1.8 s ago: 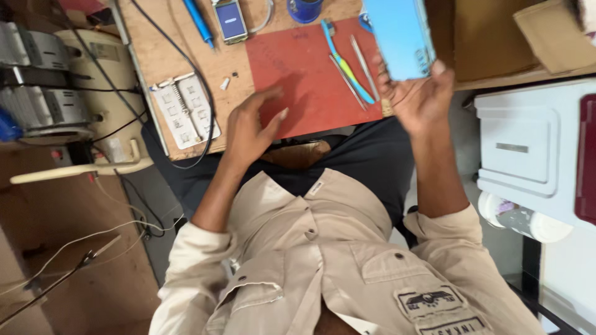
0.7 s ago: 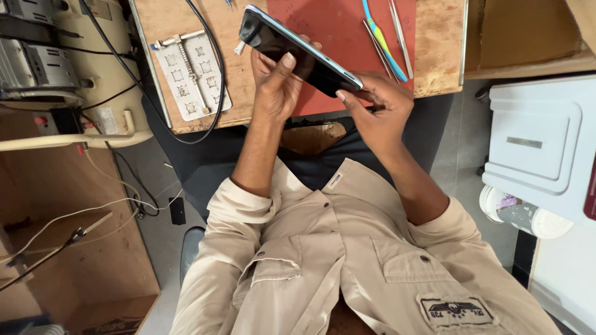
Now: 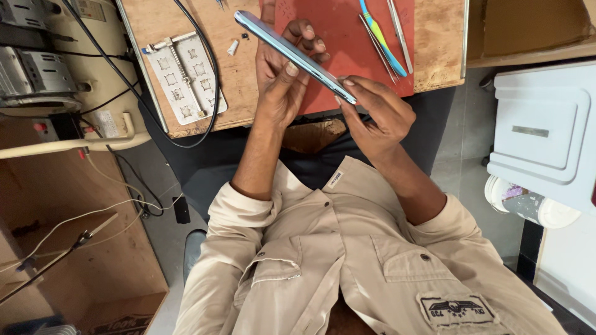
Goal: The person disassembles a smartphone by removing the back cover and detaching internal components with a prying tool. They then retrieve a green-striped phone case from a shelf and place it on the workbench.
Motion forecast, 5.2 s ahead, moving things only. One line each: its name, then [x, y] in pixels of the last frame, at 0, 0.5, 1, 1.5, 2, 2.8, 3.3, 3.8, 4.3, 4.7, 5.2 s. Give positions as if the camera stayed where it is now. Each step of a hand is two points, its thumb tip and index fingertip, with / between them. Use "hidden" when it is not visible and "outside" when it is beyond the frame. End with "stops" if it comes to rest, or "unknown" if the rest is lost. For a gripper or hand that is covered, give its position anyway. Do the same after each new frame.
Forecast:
smartphone: [296, 58] [299, 53] [299, 58] [300, 54] [302, 50] [290, 49] [289, 49] [288, 47] [286, 61] [294, 57] [295, 63]
SIM tray with red card: hidden hidden hidden hidden hidden [322, 82] [323, 83] [332, 76] [324, 27] stops
left hand: [298, 66]/outside [310, 50]/[257, 11] [320, 58]/[259, 8] [328, 62]/[263, 12] [332, 59]/[265, 20] [316, 50]/[255, 13] [315, 49]/[255, 13] [315, 47]/[258, 11] [291, 56]/[254, 10] [300, 52]/[255, 11] [307, 54]/[259, 10]
right hand: [339, 92]/[348, 80] [332, 100]/[333, 85] [341, 95]/[335, 84] [336, 92]/[334, 86] [334, 90]/[337, 85] [324, 83]/[319, 76] [331, 85]/[321, 76] [333, 75]/[335, 72] [328, 26]/[336, 22] [332, 62]/[325, 49] [324, 101]/[317, 83]

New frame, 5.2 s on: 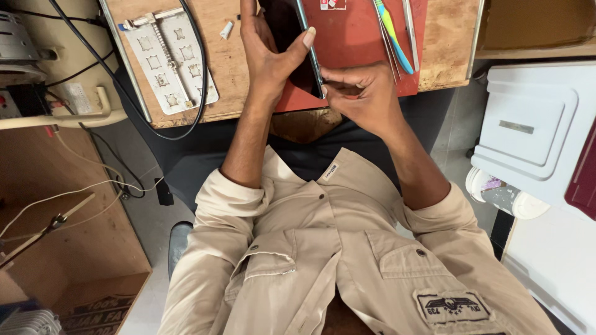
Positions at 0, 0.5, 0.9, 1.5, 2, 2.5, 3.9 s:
smartphone: [298, 45] [300, 43] [301, 42] [307, 42] [313, 46] [328, 59] [323, 62]
left hand: [312, 35]/outside [314, 34]/outside [314, 37]/outside [327, 52]/outside [337, 65]/outside [348, 75]/[370, 37] [284, 88]/[286, 20]
right hand: [327, 90]/[321, 69] [326, 83]/[323, 69] [326, 82]/[324, 71] [331, 30]/outside [352, 68]/[344, 23] [370, 69]/[370, 54] [349, 93]/[339, 57]

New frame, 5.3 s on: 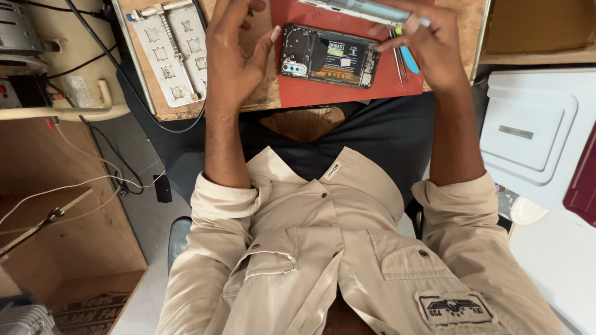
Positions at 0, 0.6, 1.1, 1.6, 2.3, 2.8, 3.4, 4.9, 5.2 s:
smartphone: [329, 57] [331, 64] [332, 70] [332, 70] [332, 70] [332, 70] [332, 70] [323, 73] [320, 74]
light blue phone back cover: [359, 9] [332, 13] [318, 16] [220, 18] [302, 22] [314, 16] [340, 6] [305, 25] [305, 25]
SIM tray with red card: hidden hidden hidden [334, 10] [362, 9] [327, 9] outside hidden hidden
black screwdriver with purple tip: hidden hidden hidden hidden hidden hidden hidden [406, 11] [352, 25]
blue and green toothbrush: [406, 51] [406, 51] [406, 51] [406, 51] [406, 51] [404, 38] [402, 19] [409, 39] [409, 39]
left hand: [275, 31]/[261, 1] [308, 92]/[302, 32] [298, 41]/outside [247, 24]/outside [290, 43]/outside [305, 36]/outside [319, 29]/outside [283, 97]/[281, 49] [289, 99]/[286, 48]
right hand: [405, 21]/[383, 7] outside outside [341, 20]/[356, 11] [381, 11]/[387, 13] [332, 8]/[347, 3] [403, 40]/[412, 23] outside [336, 34]/outside

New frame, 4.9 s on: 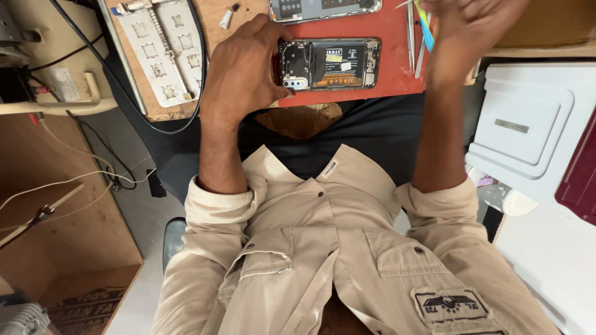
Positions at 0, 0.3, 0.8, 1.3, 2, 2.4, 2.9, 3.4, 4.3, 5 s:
black screwdriver with purple tip: [414, 2] [362, 15] [352, 17] [335, 34] [334, 24] [329, 25] [329, 25] [331, 27] [354, 33] [335, 73]
left hand: [286, 89]/[286, 38] [293, 90]/[291, 37] [295, 92]/[290, 37] [295, 90]/[288, 38] [302, 56]/[293, 37] [303, 48]/[308, 33] [312, 48]/[313, 33] [314, 48]/[314, 36] [308, 45]/[305, 39] [309, 44]/[301, 39]
right hand: outside [344, 24]/outside [332, 26]/outside [311, 35]/[326, 16] [326, 22]/[334, 3] [341, 23]/[329, 6] [332, 25]/[325, 5] [330, 30]/[330, 10] [359, 31]/[365, 1] [338, 73]/[337, 52]

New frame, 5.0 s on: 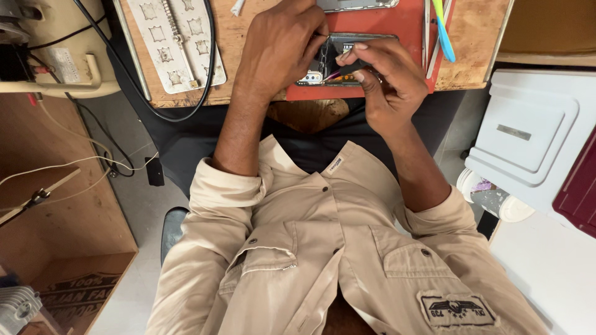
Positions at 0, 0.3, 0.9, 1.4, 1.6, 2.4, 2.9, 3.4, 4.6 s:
black screwdriver with purple tip: [352, 68] [351, 68] [347, 74] [340, 78] [342, 81] [337, 81] [339, 76] stops
left hand: [324, 36]/[316, 30] [324, 33]/[317, 30] [320, 12]/[314, 12] [295, 4]/outside [289, 25]/[292, 12] [316, 92]/[324, 60] [318, 90]/[327, 63] [316, 89]/[325, 66] [318, 89]/[323, 55]
right hand: [355, 68]/[356, 46] [353, 69]/[353, 49] [350, 70]/[350, 55] [330, 90]/[331, 76] [346, 77]/[341, 70] [335, 74]/[329, 66] [327, 90]/[335, 66] [345, 83]/[336, 68] [328, 88]/[339, 64]

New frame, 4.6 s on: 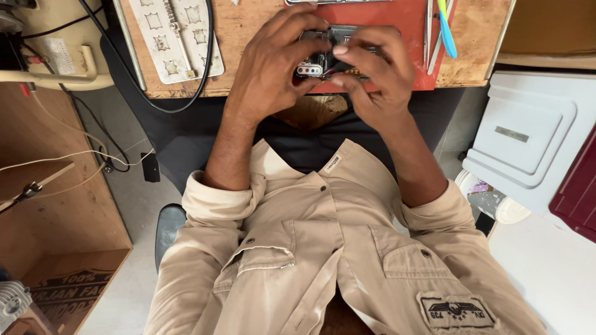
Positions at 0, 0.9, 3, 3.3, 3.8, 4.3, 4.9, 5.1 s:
black screwdriver with purple tip: [345, 65] [354, 60] [334, 6] [315, 19] [313, 13] stops
left hand: [319, 79]/[326, 45] [319, 85]/[323, 70] outside [284, 27]/[287, 8] [286, 36]/[286, 19] [292, 38]/[292, 24] stops
right hand: [330, 78]/[342, 52] [345, 64]/[360, 34] [322, 14]/outside [299, 32]/[313, 1] [304, 17]/outside [307, 25]/outside [309, 22]/outside [321, 11]/outside

